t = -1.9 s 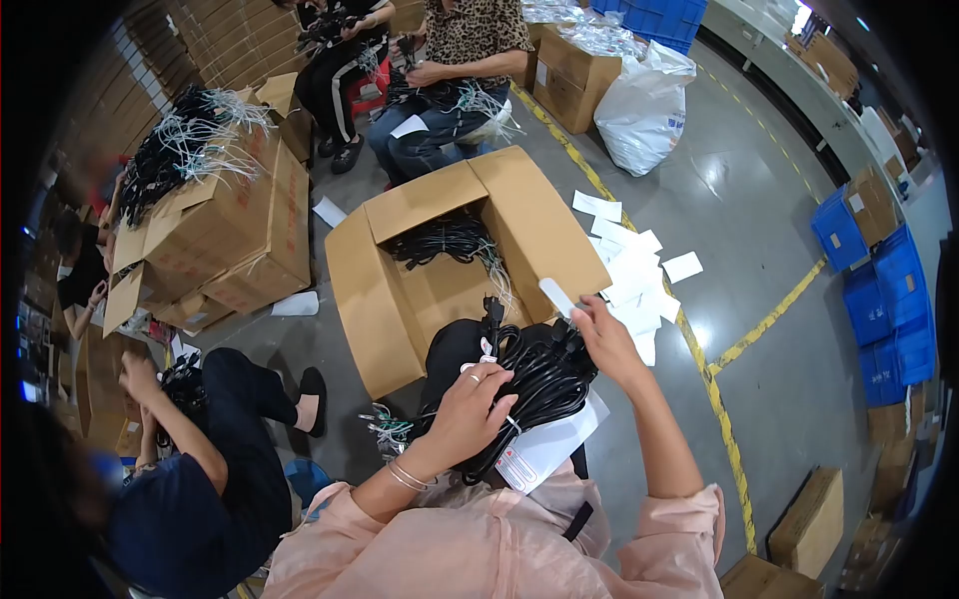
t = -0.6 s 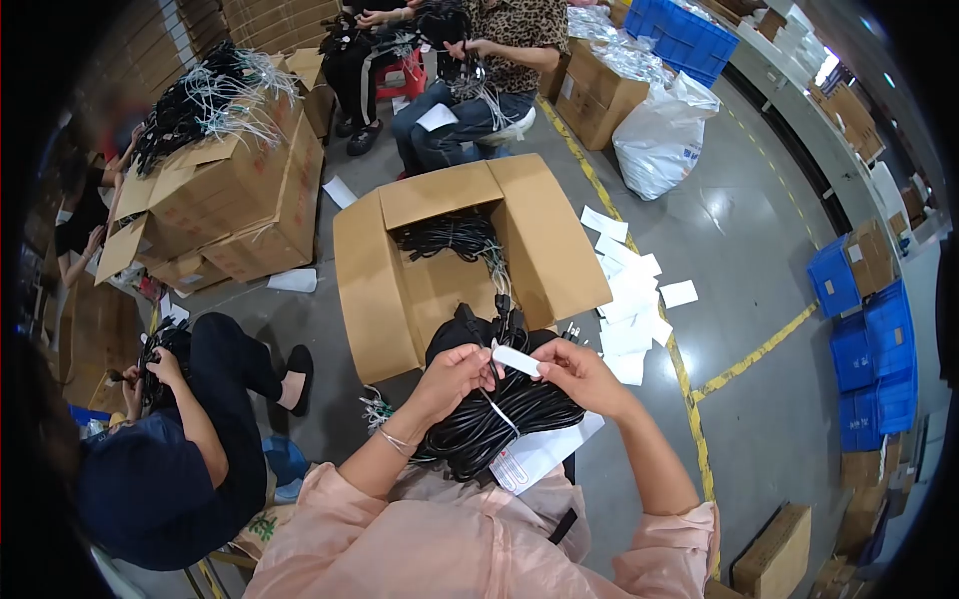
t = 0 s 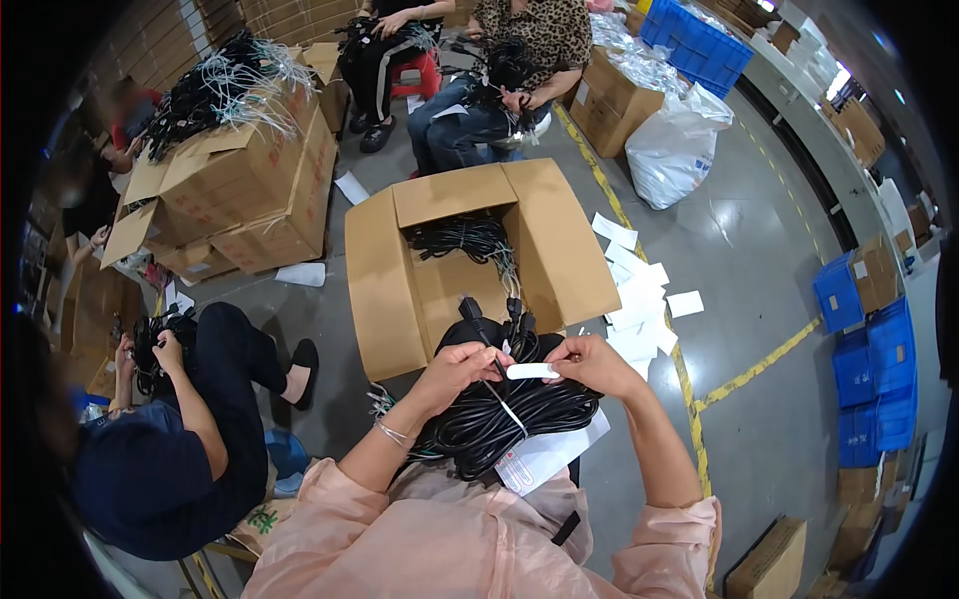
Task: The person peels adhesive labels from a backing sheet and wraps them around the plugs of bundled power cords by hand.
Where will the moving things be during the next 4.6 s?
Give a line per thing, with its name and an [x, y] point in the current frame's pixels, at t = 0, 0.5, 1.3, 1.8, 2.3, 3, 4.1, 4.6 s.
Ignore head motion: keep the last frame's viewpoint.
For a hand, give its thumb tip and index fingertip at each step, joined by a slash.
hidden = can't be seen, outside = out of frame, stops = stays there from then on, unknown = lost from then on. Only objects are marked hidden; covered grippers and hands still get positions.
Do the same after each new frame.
bundle of black power cords: [506, 415] [506, 415] [505, 414] [502, 411] [494, 415] [494, 412] [516, 408] [529, 403]
white adhesive label: [532, 371] [515, 374] [510, 377] [505, 376] [505, 380] [507, 378] [511, 361] [506, 370]
left hand: [491, 350]/[507, 362] [504, 348]/[512, 366] [504, 347]/[513, 363] [504, 349]/[513, 360] [499, 385]/[500, 380] [500, 384]/[501, 381] [523, 386]/[506, 384] [502, 372]/[495, 372]
right hand: [552, 369]/[548, 367] [539, 371]/[538, 371] [533, 380]/[537, 381] [528, 390]/[531, 384] [513, 390]/[519, 384] [523, 370]/[524, 368] [520, 356]/[532, 359] [606, 446]/[609, 447]

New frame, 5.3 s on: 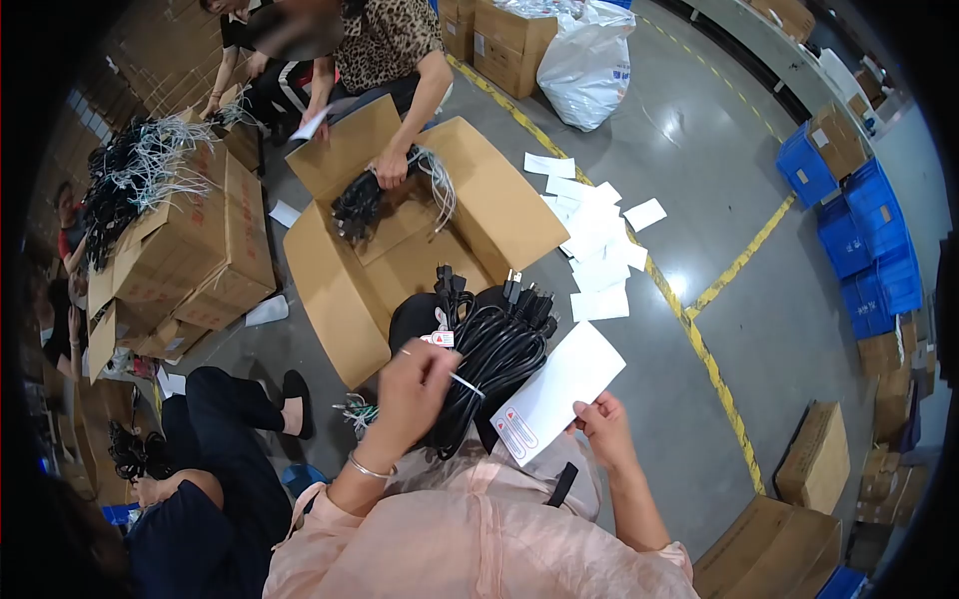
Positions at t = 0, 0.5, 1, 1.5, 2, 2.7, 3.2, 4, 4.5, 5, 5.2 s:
bundle of black power cords: [474, 374] [473, 371] [473, 371] [473, 371] [473, 371] [505, 351] [468, 353] [408, 379] [428, 401] stops
white adhesive label: hidden [534, 444] [544, 437] [492, 378] [538, 428] [572, 305] [492, 230] [519, 198] [484, 331] [480, 337] [470, 342]
white label backing sheet: [559, 391] [587, 391] [625, 395] [573, 414] [535, 389] [513, 416] stops
left hand: [451, 359]/[448, 360] [535, 399]/[534, 381] [554, 443]/[550, 431] [465, 374]/[470, 375] [520, 417]/[519, 419] [490, 352]/[489, 332] [469, 326]/[464, 303] [462, 355]/[462, 339] [437, 339]/[454, 343] [430, 335]/[449, 338] [439, 336]/[453, 342]
right hand: [574, 403]/[572, 398] [572, 437]/[568, 426] [568, 431]/[567, 428] [561, 447]/[555, 443] [530, 460]/[525, 454] [587, 321]/[579, 324] [498, 252]/[493, 262] [511, 235]/[469, 263] [495, 335]/[485, 324] [502, 335]/[498, 330] [492, 338]/[493, 333]

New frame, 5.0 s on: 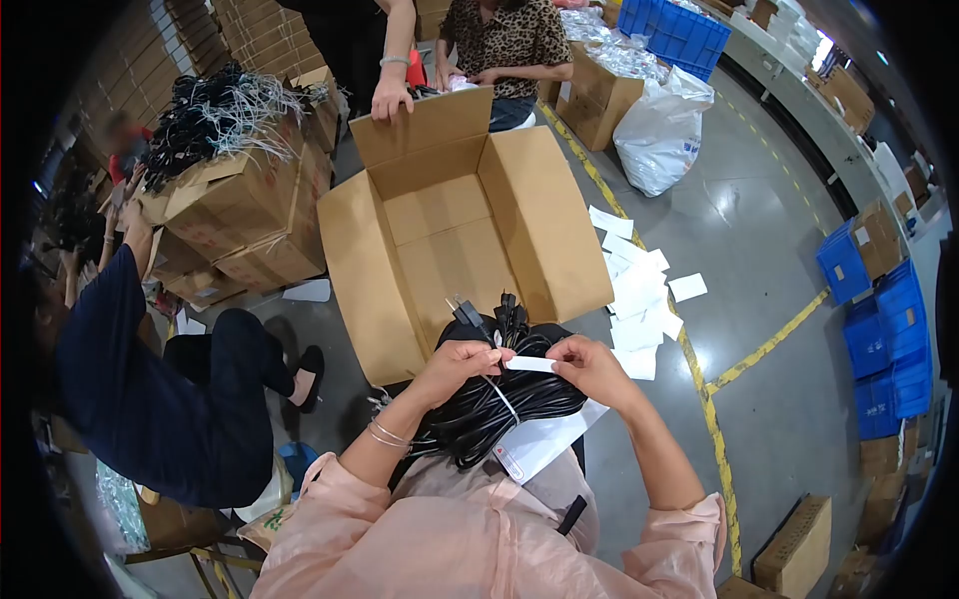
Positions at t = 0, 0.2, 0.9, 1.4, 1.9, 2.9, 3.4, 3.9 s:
white adhesive label: [532, 364] [523, 367] [511, 373] [511, 376] [503, 374] [500, 377] [505, 370] [515, 368]
left hand: [495, 350]/[509, 358] [503, 353]/[511, 362] [513, 346]/[515, 362] [509, 344]/[512, 357] [496, 381]/[493, 375] [494, 382]/[494, 379] [500, 384]/[497, 379] [519, 380]/[509, 374]
right hand: [555, 366]/[552, 361] [547, 367]/[548, 362] [536, 378]/[541, 374] [531, 389]/[536, 384] [518, 387]/[523, 387] [508, 385]/[512, 383] [511, 354]/[523, 354] [521, 355]/[532, 356]

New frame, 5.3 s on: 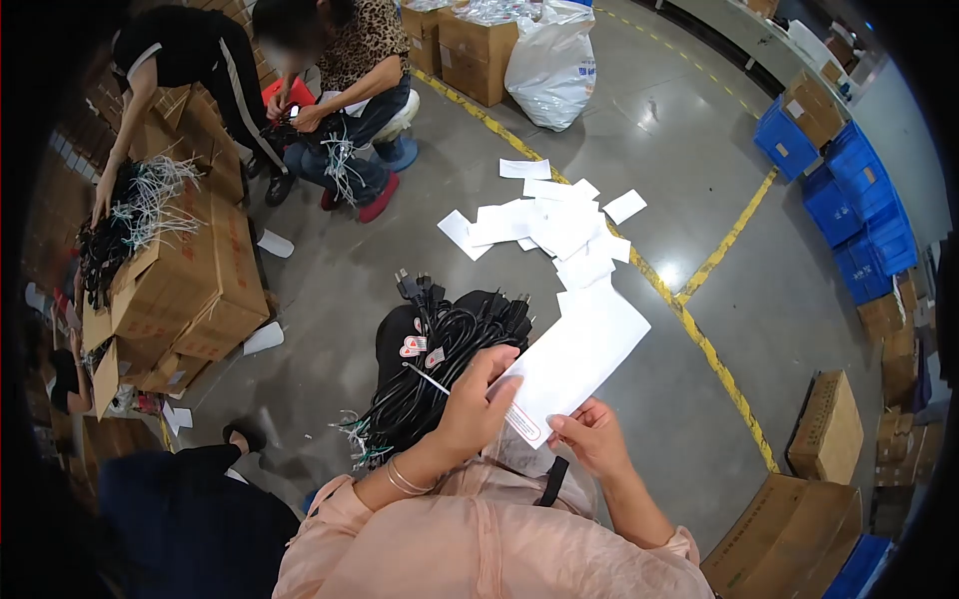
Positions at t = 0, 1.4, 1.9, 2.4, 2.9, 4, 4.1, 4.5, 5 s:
bundle of black power cords: [436, 371] [436, 371] [448, 360] [447, 363] [421, 371] [406, 391] [409, 387] [409, 380] [394, 392]
white adhesive label: [523, 424] [521, 407] [519, 280] [549, 280] [561, 281] [506, 304] [516, 297] [533, 298] hidden
white label backing sheet: [571, 362] [546, 286] [546, 286] hidden hidden hidden hidden hidden hidden
left hand: [517, 380]/[514, 353] [495, 405]/[498, 402] [480, 372]/[476, 359] [449, 365]/[439, 357] [478, 385]/[457, 338] [465, 395]/[457, 369] [463, 392]/[456, 371] [461, 379]/[450, 371] [450, 372]/[445, 357]
right hand: [552, 421]/[551, 409] [544, 400]/[533, 398] [532, 291]/[528, 281] [578, 287]/[536, 291] [561, 281]/[531, 295] [522, 305]/[504, 325] [536, 306]/[519, 326] [554, 313]/[537, 328] [500, 359]/[477, 389]

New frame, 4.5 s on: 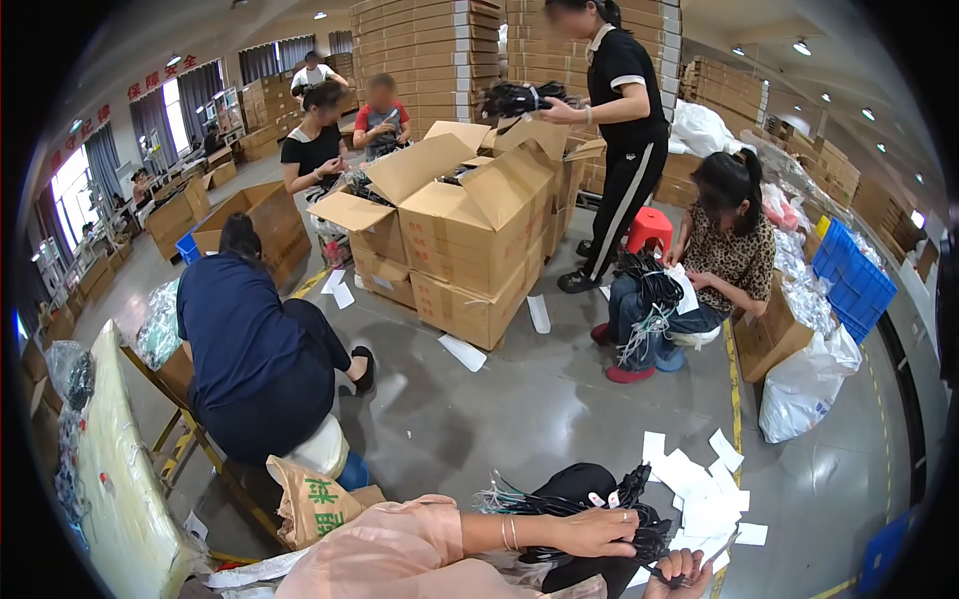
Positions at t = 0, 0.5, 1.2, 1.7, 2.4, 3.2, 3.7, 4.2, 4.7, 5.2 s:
bundle of black power cords: [599, 523] [596, 522] [594, 524] [596, 526] [585, 521] [578, 518] [568, 511] [565, 499] [553, 496] [559, 511]
white label backing sheet: hidden hidden hidden hidden hidden [333, 186] [333, 186] [334, 216] [348, 227] [589, 544]
left hand: [629, 552]/[624, 541] [626, 542]/[629, 531] [620, 534]/[624, 530] [599, 518]/[603, 524] [590, 474]/[597, 459] [380, 283]/[386, 287] [341, 256]/[343, 263] [322, 237]/[323, 246] [347, 242]/[349, 242] [559, 533]/[575, 539]
right hand: [711, 563]/[699, 563] [697, 563]/[673, 567] [709, 524]/[686, 526] [710, 548]/[693, 549] [702, 525]/[679, 524] [712, 532]/[692, 529] [714, 523]/[690, 527] [715, 528]/[693, 528] [713, 522]/[691, 522] [718, 491]/[695, 497]

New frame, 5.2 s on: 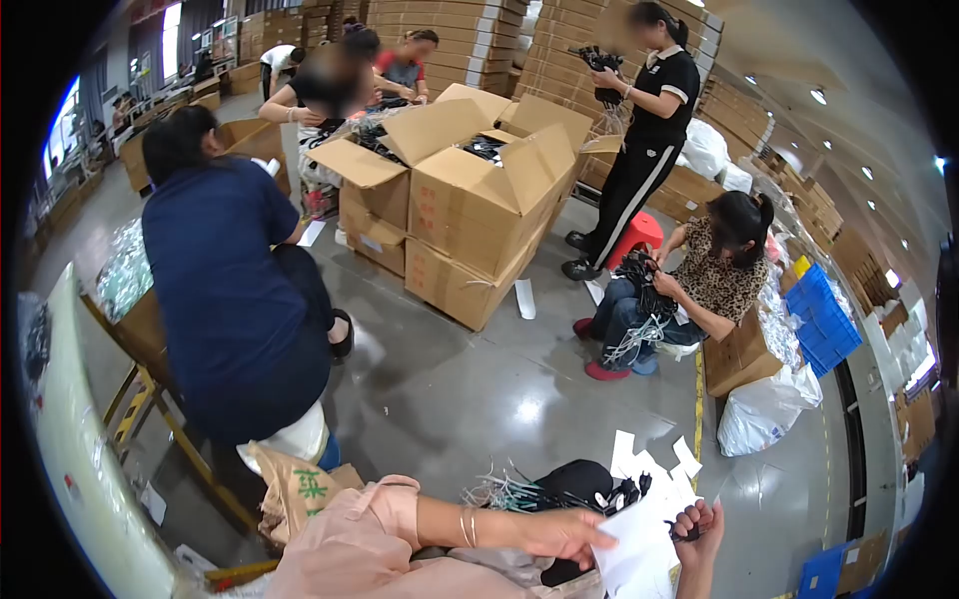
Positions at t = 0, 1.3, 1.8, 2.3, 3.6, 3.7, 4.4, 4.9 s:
bundle of black power cords: [577, 512] [640, 533] [631, 532] [631, 535] [608, 525] stops
white adhesive label: hidden [739, 495] [727, 517] [723, 482] [643, 519] [641, 516] [631, 503] [632, 505]
white label backing sheet: [635, 548] [553, 584] stops
left hand: [613, 541]/[621, 544] [647, 546]/[649, 535] [636, 513]/[632, 509] [635, 539]/[645, 524] [641, 485]/[635, 492] [644, 484]/[637, 491] [646, 491]/[638, 496] [648, 494]/[639, 497]
right hand: [719, 500]/[702, 505] [729, 509]/[713, 513] [719, 525]/[710, 531] [718, 499]/[699, 503] [656, 524]/[654, 524] [653, 521]/[651, 521] [646, 507]/[641, 510] [647, 510]/[641, 513]

